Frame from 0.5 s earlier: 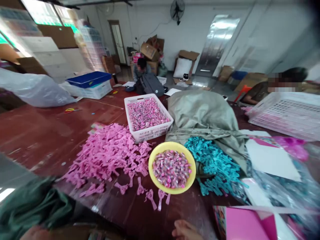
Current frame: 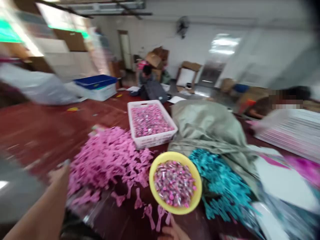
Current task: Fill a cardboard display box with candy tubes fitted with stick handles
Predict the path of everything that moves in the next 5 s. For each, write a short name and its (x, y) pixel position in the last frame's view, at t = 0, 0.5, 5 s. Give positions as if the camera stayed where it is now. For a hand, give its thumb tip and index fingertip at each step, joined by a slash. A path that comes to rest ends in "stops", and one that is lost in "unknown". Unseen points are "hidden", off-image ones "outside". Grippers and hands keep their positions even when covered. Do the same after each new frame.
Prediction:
right hand: (168, 217)/(163, 230) (100, 152)/(103, 142) unknown

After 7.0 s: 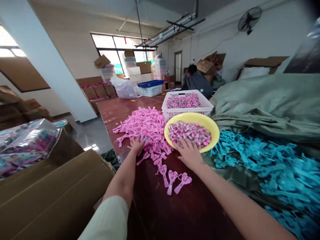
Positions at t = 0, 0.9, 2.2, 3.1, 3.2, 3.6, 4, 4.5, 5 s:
bunch of pink stick handles: (154, 151) (181, 176) (178, 168) stops
pink stick handle: hidden hidden outside (194, 213) (190, 208) outside outside outside outside
clear candy tube with pink cap: hidden hidden outside (197, 201) (193, 198) outside outside outside outside
clear candy tube with pink cap: hidden hidden hidden hidden (215, 162) outside outside outside outside
left hand: (144, 138)/(138, 136) (165, 162)/(159, 152) outside (202, 224)/(199, 219) (202, 223)/(199, 218) outside outside outside outside
right hand: (180, 155)/(174, 144) (202, 159)/(197, 149) outside (207, 146)/(206, 144) (216, 167)/(209, 158) outside outside outside outside

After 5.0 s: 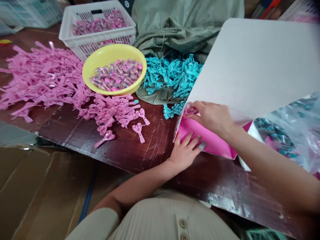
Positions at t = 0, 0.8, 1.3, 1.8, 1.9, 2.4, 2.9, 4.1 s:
clear candy tube with pink cap: (191, 109) hidden hidden (185, 112) stops
pink stick handle: hidden (131, 129) (121, 130) (134, 136) (138, 137) (139, 138) (112, 130) (151, 140)
clear candy tube with pink cap: hidden hidden (118, 75) (148, 125) (149, 131) (139, 134) (115, 124) (159, 134)
clear candy tube with pink cap: hidden hidden hidden hidden hidden hidden (115, 96) (162, 140)
left hand: (195, 151)/(205, 144) (129, 140)/(130, 131) (120, 127)/(125, 129) (135, 137)/(139, 135) (138, 139)/(142, 136) (133, 141)/(141, 136) (111, 134)/(117, 136) (156, 144)/(157, 140)
right hand: (187, 114)/(188, 108) (116, 87)/(117, 81) (114, 80)/(118, 81) (146, 133)/(144, 122) (147, 134)/(146, 129) (134, 133)/(146, 137) (110, 99)/(120, 101) (165, 143)/(162, 136)

